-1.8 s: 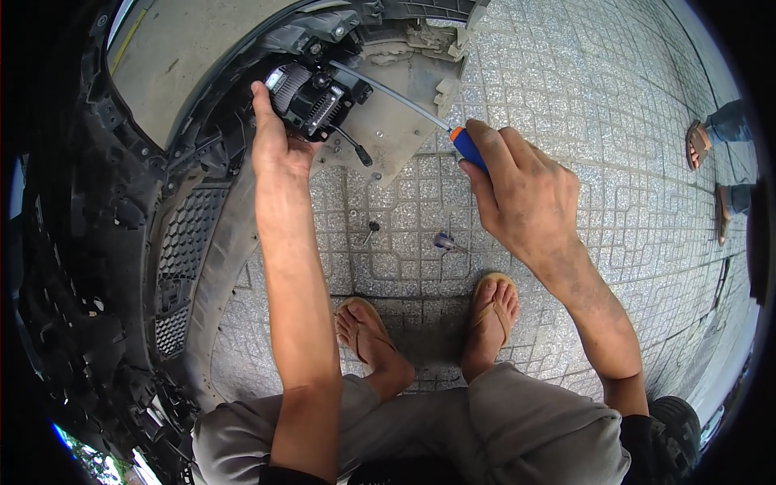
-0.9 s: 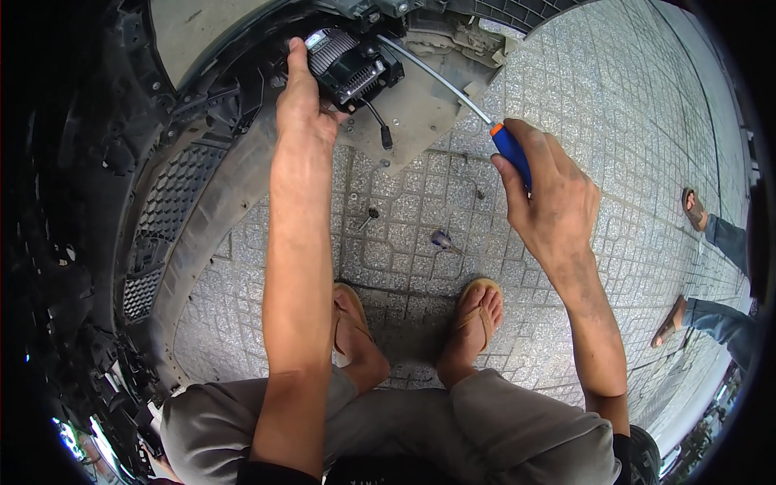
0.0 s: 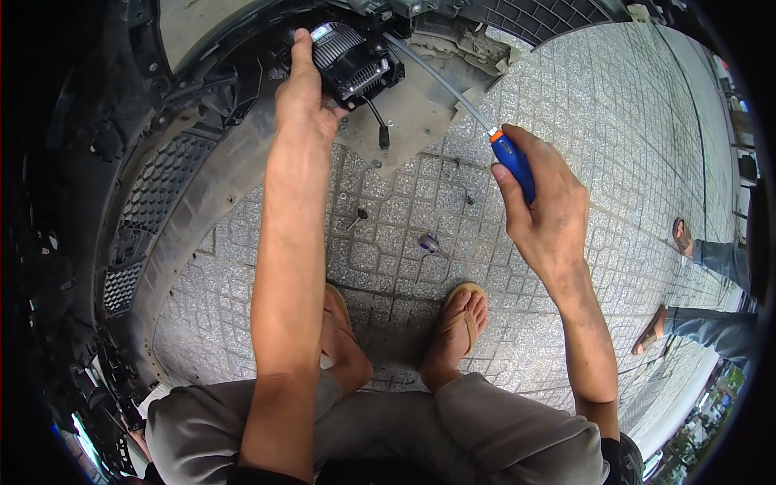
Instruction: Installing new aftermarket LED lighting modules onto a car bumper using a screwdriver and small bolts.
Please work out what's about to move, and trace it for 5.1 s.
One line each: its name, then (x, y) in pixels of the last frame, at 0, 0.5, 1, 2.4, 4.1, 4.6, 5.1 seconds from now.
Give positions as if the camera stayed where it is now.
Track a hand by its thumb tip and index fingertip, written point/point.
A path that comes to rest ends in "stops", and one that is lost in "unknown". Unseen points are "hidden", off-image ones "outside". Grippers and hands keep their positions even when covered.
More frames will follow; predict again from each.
right hand: (501, 166)/(503, 147) (502, 163)/(510, 134) (528, 135)/(500, 145) (528, 144)/(496, 145) (506, 164)/(510, 127) (494, 166)/(502, 132) (500, 163)/(507, 130)

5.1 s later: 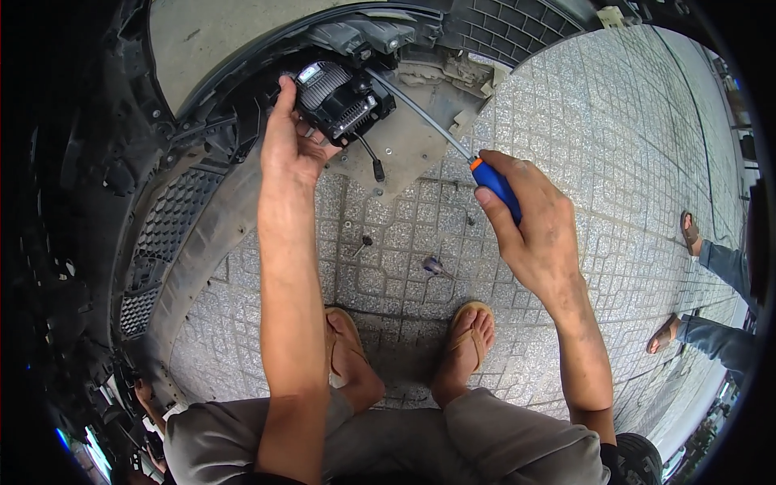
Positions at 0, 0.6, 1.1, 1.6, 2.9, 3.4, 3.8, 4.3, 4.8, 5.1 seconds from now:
blue and orange screwdriver: (470, 159) (468, 157) (519, 232) (516, 286) (422, 257) (410, 244) (372, 208) (376, 206) (387, 194) (390, 194)
small dark screw: (457, 184) (457, 184) (457, 184) (457, 184) (302, 173) (302, 159) (293, 112) (297, 112) (285, 106) (284, 104)
left hand: (288, 78)/(315, 91) (272, 87)/(308, 104) (328, 165)/(333, 167) (463, 218)/(463, 202) (294, 178)/(302, 168) (296, 158)/(307, 156) (293, 119)/(298, 115) (294, 118)/(299, 113) (272, 98)/(289, 113) (273, 91)/(289, 111)
right hand: (487, 188)/(492, 155) (478, 186)/(480, 166) (525, 270)/(530, 247) (511, 317)/(522, 303) (453, 300)/(450, 265) (434, 287)/(434, 249) (392, 253)/(396, 222) (394, 247)/(400, 217) (411, 234)/(411, 196) (413, 234)/(410, 201)

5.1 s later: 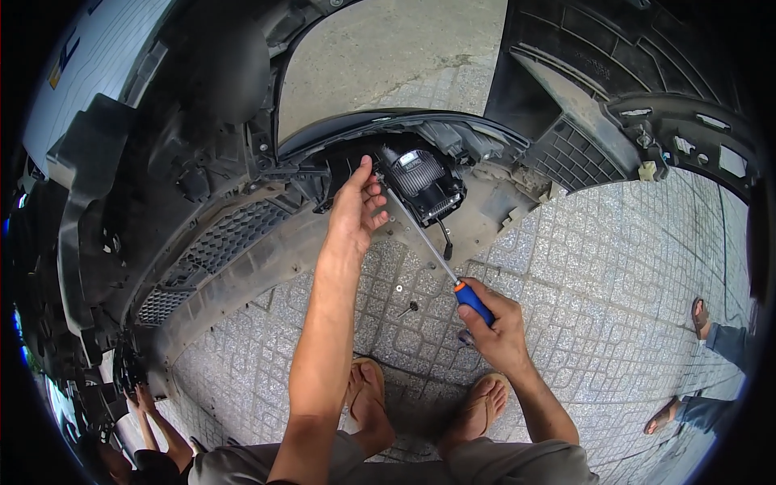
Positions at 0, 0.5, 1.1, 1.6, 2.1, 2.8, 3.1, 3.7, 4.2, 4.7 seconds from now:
left hand: (364, 157)/(373, 179) (366, 151)/(369, 176) (362, 155)/(370, 181) (368, 186)/(361, 157) (369, 178)/(363, 159) (368, 173)/(363, 156) (371, 174)/(366, 157) (378, 176)/(369, 165) (377, 175)/(371, 158) (375, 174)/(368, 157)
right hand: (463, 310)/(465, 282) (471, 300)/(454, 285) (446, 314)/(449, 288) (451, 316)/(441, 296) (457, 314)/(445, 297) (449, 307)/(472, 289) (459, 308)/(483, 297) (455, 307)/(477, 308) (463, 298)/(477, 299) (462, 301)/(476, 297)

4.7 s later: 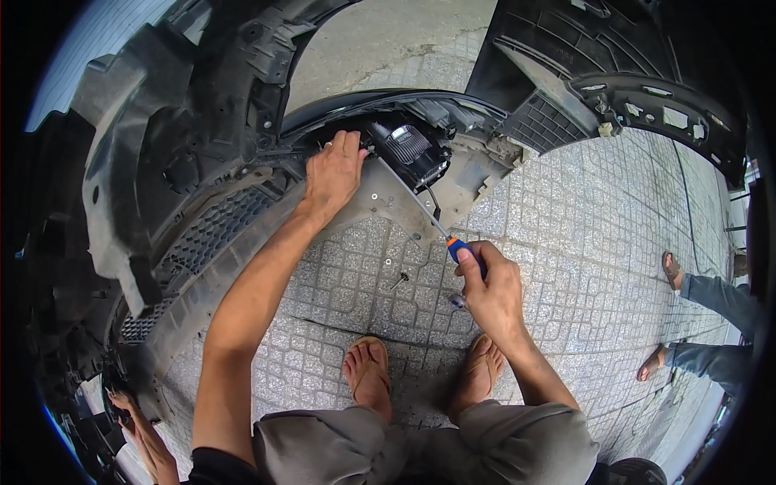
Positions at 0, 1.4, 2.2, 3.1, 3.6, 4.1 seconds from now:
right hand: (462, 255)/(474, 251) (469, 255)/(464, 251) (455, 262)/(462, 242) (471, 245)/(464, 245) (477, 241)/(468, 242) (477, 241)/(469, 237)

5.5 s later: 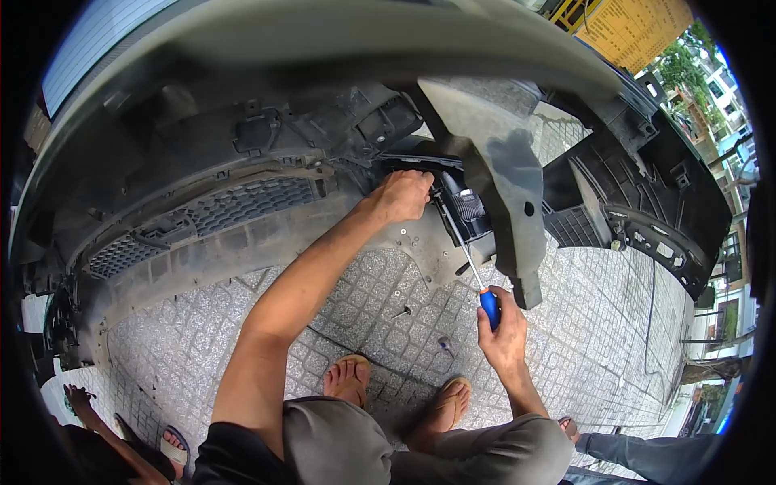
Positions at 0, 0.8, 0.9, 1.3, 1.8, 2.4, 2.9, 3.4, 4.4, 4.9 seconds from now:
blue and orange screwdriver: (477, 276) (477, 277) (473, 280) (462, 274) (458, 272) (454, 275) (466, 273) (458, 263) (471, 311) (488, 390)
left hand: (428, 196)/(426, 189) (428, 190)/(413, 181) (428, 190)/(412, 182) (428, 175)/(408, 173) (408, 170)/(390, 161) (407, 170)/(388, 166) (433, 174)/(410, 177) (430, 174)/(410, 175) (380, 283)/(373, 278) (475, 298)/(473, 287)
right hand: (486, 311)/(492, 291) (490, 298)/(482, 287) (491, 296)/(476, 291) (470, 301)/(472, 284) (457, 300)/(460, 285) (455, 301)/(454, 284) (471, 297)/(478, 275) (464, 301)/(473, 275) (478, 345)/(482, 317) (485, 420)/(490, 403)

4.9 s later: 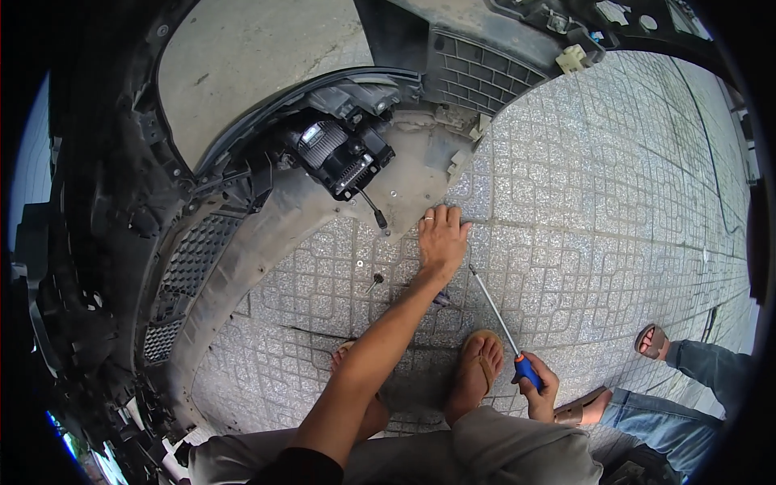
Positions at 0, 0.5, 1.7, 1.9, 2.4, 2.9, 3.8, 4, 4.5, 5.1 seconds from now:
blue and orange screwdriver: (512, 341) (498, 324) (446, 321) (447, 313) (412, 285) (378, 257) (379, 251) (376, 252) (365, 259) (464, 317)
small dark screw: hidden (408, 252) (343, 281) (340, 266) (324, 206) (308, 163) (307, 166) (305, 165) (346, 199) (399, 242)
left hand: (464, 226)/(454, 214) (409, 252)/(413, 249) (328, 279)/(330, 270) (329, 267)/(330, 257) (315, 205)/(318, 193) (297, 169)/(297, 165) (285, 157)/(295, 154) (286, 156)/(291, 154) (283, 166)/(280, 160) (392, 246)/(392, 237)
right hand: (515, 382)/(518, 357) (510, 361)/(512, 335) (480, 349)/(467, 320) (479, 342)/(463, 320) (433, 322)/(430, 291) (397, 294)/(394, 266) (398, 287)/(397, 255) (406, 279)/(390, 272) (382, 290)/(388, 291) (478, 342)/(485, 336)

